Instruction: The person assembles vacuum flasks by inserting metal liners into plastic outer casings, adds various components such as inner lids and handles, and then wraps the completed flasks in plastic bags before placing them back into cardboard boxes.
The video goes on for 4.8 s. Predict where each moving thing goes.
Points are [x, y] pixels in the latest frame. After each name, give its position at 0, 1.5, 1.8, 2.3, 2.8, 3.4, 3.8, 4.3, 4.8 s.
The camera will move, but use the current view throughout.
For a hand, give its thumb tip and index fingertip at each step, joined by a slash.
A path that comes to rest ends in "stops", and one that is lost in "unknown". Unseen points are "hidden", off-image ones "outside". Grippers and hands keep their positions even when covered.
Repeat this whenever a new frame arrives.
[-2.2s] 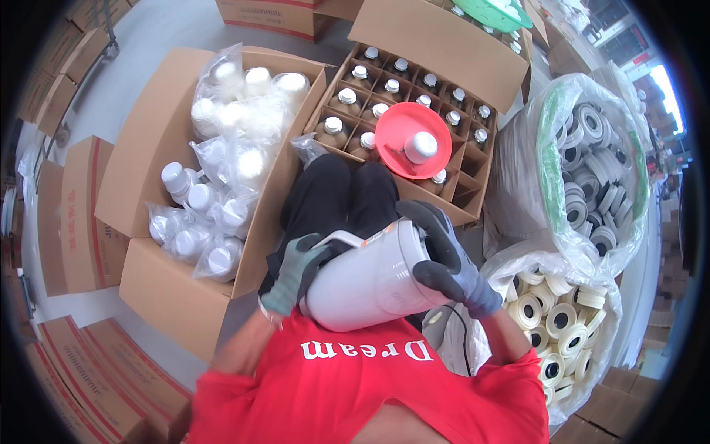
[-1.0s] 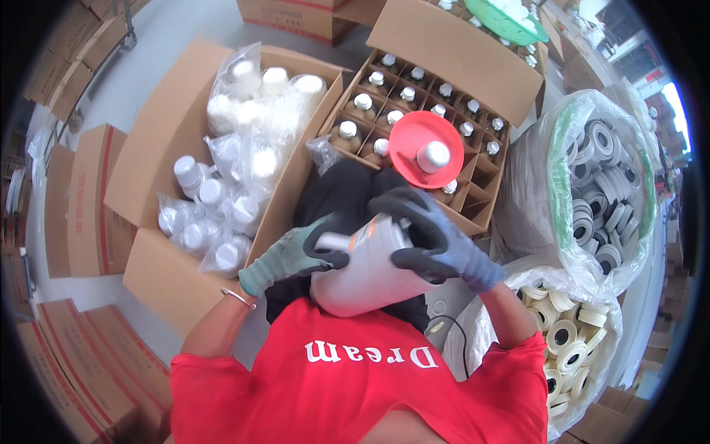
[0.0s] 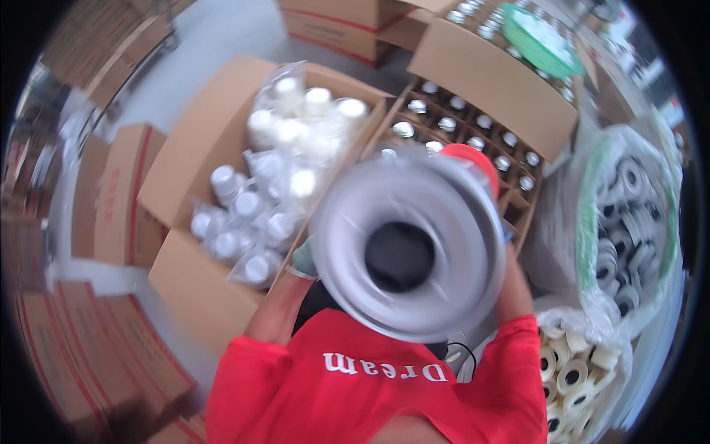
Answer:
white vacuum flask with handle: [405, 244] [388, 288] [388, 288] [388, 288] [388, 288] [233, 192] [240, 162] [234, 155] [234, 155]
white cup lid: hidden [409, 224] [409, 224] [409, 224] [409, 224] [164, 201] [233, 151] stops
clear plastic bag: hidden [365, 138] [382, 128] [394, 200] [389, 262] [221, 194] [235, 157] [231, 151] [231, 151]
left hand: [362, 218]/[377, 199] [325, 128]/[340, 99] [372, 138]/[369, 123] [337, 260]/[352, 237] [308, 310]/[322, 301] [219, 232]/[222, 223] [259, 181]/[252, 181] [236, 224]/[231, 221] [243, 217]/[231, 210]
right hand: [469, 176]/[440, 170] [425, 94]/[423, 103] [435, 96]/[425, 92] [445, 276]/[450, 261] [420, 368]/[411, 355] [314, 226]/[296, 192] [249, 172]/[232, 142] [266, 187]/[253, 165] [257, 201]/[247, 181]

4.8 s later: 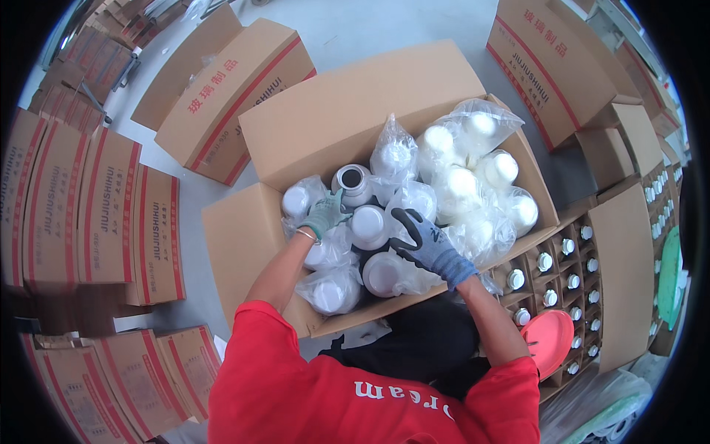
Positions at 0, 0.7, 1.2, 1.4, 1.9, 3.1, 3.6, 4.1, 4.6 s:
white flask casing with handle: [353, 186] [350, 193] [511, 301] [495, 391] [514, 403] [462, 428] [462, 428] [462, 428] [416, 393]
white cup lid: hidden [522, 280] [571, 407] [550, 432] outside outside outside outside outside
silver flask liner: [523, 389] [523, 389] [523, 389] [523, 389] [523, 389] [516, 357] [565, 400] [537, 379] hidden
left hand: [352, 217]/[343, 197] [352, 195]/[351, 170] [401, 332]/[438, 352] [430, 403]/[434, 395] [550, 353]/[537, 350] [529, 384]/[516, 383] [529, 376]/[558, 366] [554, 387]/[600, 347] [374, 324]/[390, 305]
right hand: [392, 246]/[395, 212] [524, 290]/[535, 255] [572, 416]/[578, 377] [546, 440]/[556, 407] outside [510, 366]/[527, 354] [565, 434]/[574, 426] [517, 418]/[527, 399] outside/[480, 440]

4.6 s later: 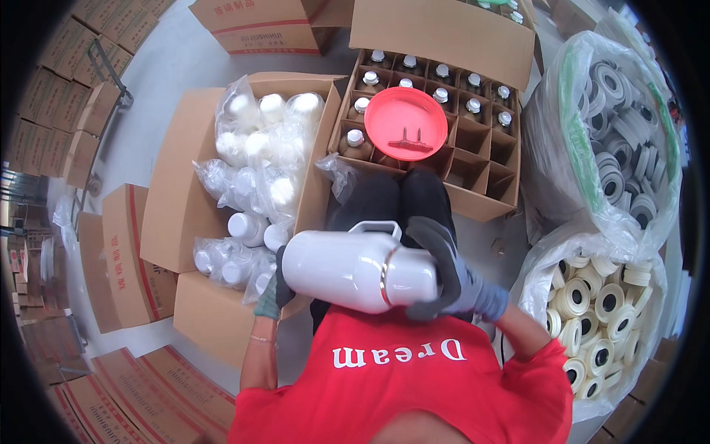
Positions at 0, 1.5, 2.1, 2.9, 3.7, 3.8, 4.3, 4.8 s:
white flask casing with handle: [346, 270] [387, 190] [322, 243] [315, 246] [333, 241] [341, 232] [393, 247] [393, 247]
white cup lid: [414, 277] [350, 210] [395, 288] [401, 298] [416, 241] [413, 259] [411, 306] [399, 309]
silver flask liner: hidden [418, 171] [379, 247] [361, 238] hidden hidden hidden [395, 209]
grey round flask base: hidden hidden hidden hidden hidden hidden [615, 193] [525, 127]
left hand: [299, 269]/[295, 248] [388, 236]/[381, 211] [300, 244]/[291, 222] [298, 266]/[288, 245] [285, 262]/[274, 241] [292, 234]/[288, 206] [400, 210]/[377, 202] [437, 135]/[431, 117]
right hand: [413, 315]/[415, 236] [379, 169]/[370, 85] [386, 285]/[394, 234] [404, 313]/[388, 284] [404, 276]/[441, 225] [407, 285]/[423, 251] [602, 172]/[613, 175] [560, 157]/[555, 137]

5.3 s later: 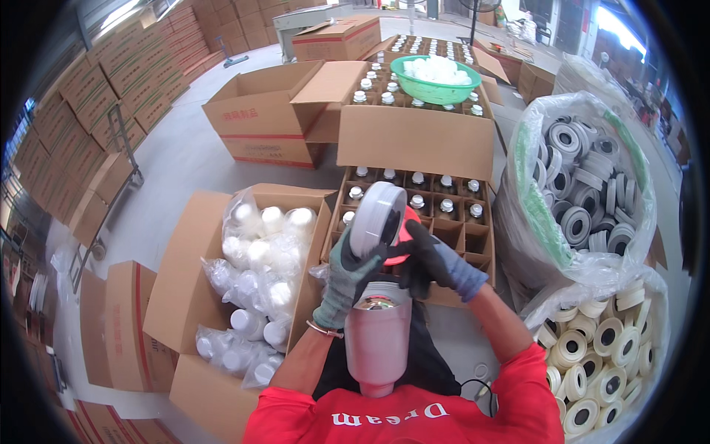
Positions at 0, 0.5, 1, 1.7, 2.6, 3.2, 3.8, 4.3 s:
white flask casing with handle: [377, 339] [377, 339] [377, 339] [374, 349] [410, 363] [411, 335] [402, 347] [408, 353]
white cup lid: [377, 388] [377, 388] [377, 388] [370, 391] [339, 374] [329, 322] hidden hidden
grey round flask base: [378, 222] [386, 236] [373, 245] [370, 301] [467, 353] [474, 340] [377, 306] [370, 311]
left hand: [380, 251]/[371, 225] [383, 276]/[376, 225] [369, 279]/[364, 234] [359, 299]/[368, 281] [379, 341]/[387, 334] [393, 323]/[405, 307] [420, 368]/[432, 359] [420, 361]/[432, 349]
right hand: [403, 248]/[404, 225] [390, 226]/[374, 221] [398, 233]/[378, 245] [387, 296]/[375, 281] [469, 334]/[461, 317] [474, 305]/[457, 305] [403, 282]/[380, 276] [366, 318]/[377, 296]

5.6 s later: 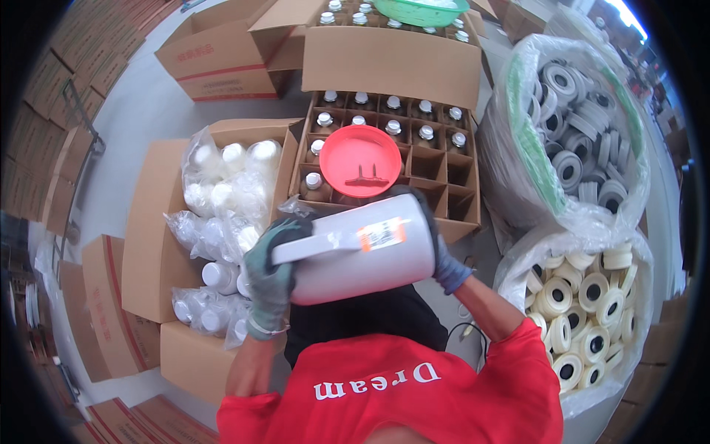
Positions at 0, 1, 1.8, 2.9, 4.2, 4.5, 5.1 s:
white flask casing with handle: [355, 251] [298, 266] [329, 292] [347, 310] [347, 310] [347, 310] [305, 317]
white cup lid: hidden hidden [298, 215] [332, 251] [332, 251] [332, 251] [239, 273]
grey round flask base: [424, 235] [330, 240] [342, 352] hidden hidden hidden hidden
red two-pronged key tool: [366, 180] [354, 228] [383, 172] hidden [459, 197] stops
clear plastic bag: hidden hidden hidden [207, 288] [318, 256] [320, 280] [286, 310]
left hand: [284, 253]/[294, 231] [255, 270]/[259, 259] [333, 277]/[347, 250] [188, 236]/[192, 237] [302, 350]/[320, 324] [296, 359]/[311, 341] [271, 338]/[269, 327]
right hand: [404, 211]/[391, 196] [371, 236]/[340, 230] [383, 168]/[392, 153] [363, 172]/[355, 157] [398, 299]/[396, 289] [395, 321]/[390, 309] [377, 339]/[380, 330]

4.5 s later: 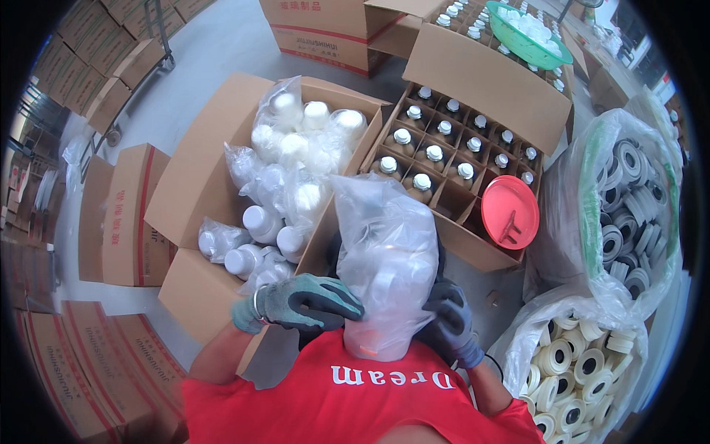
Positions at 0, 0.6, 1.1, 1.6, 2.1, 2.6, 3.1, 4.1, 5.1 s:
white flask casing with handle: [388, 297] [340, 291] [209, 214] [229, 211] stops
white cup lid: [405, 242] [294, 225] [183, 218] [221, 202] stops
clear plastic bag: [385, 258] [327, 278] [202, 216] [223, 210] stops
white flask casing with handle: [263, 224] [263, 224] [263, 224] [262, 229] [271, 218] [307, 217] [384, 255] [412, 246] [372, 282]
white cup lid: [255, 219] [255, 219] [255, 219] [258, 238] [264, 266] [273, 305] [409, 323] [511, 193] [511, 193]
silver flask liner: hidden hidden hidden hidden hidden hidden hidden [459, 179] [333, 223]
left hand: [332, 329]/[355, 315] [298, 300]/[299, 289] [220, 234]/[215, 235] [278, 215]/[276, 211] [277, 220]/[274, 211] [263, 236]/[269, 223] [350, 249]/[347, 229] [403, 198]/[414, 200] [324, 234]/[319, 203]
right hand: [429, 322]/[429, 308] [403, 334]/[410, 326] [340, 254]/[326, 231] [350, 259]/[337, 242] [355, 260]/[342, 242] [379, 205]/[394, 162] [430, 297]/[450, 244] [455, 182]/[463, 165] [419, 349]/[433, 306]

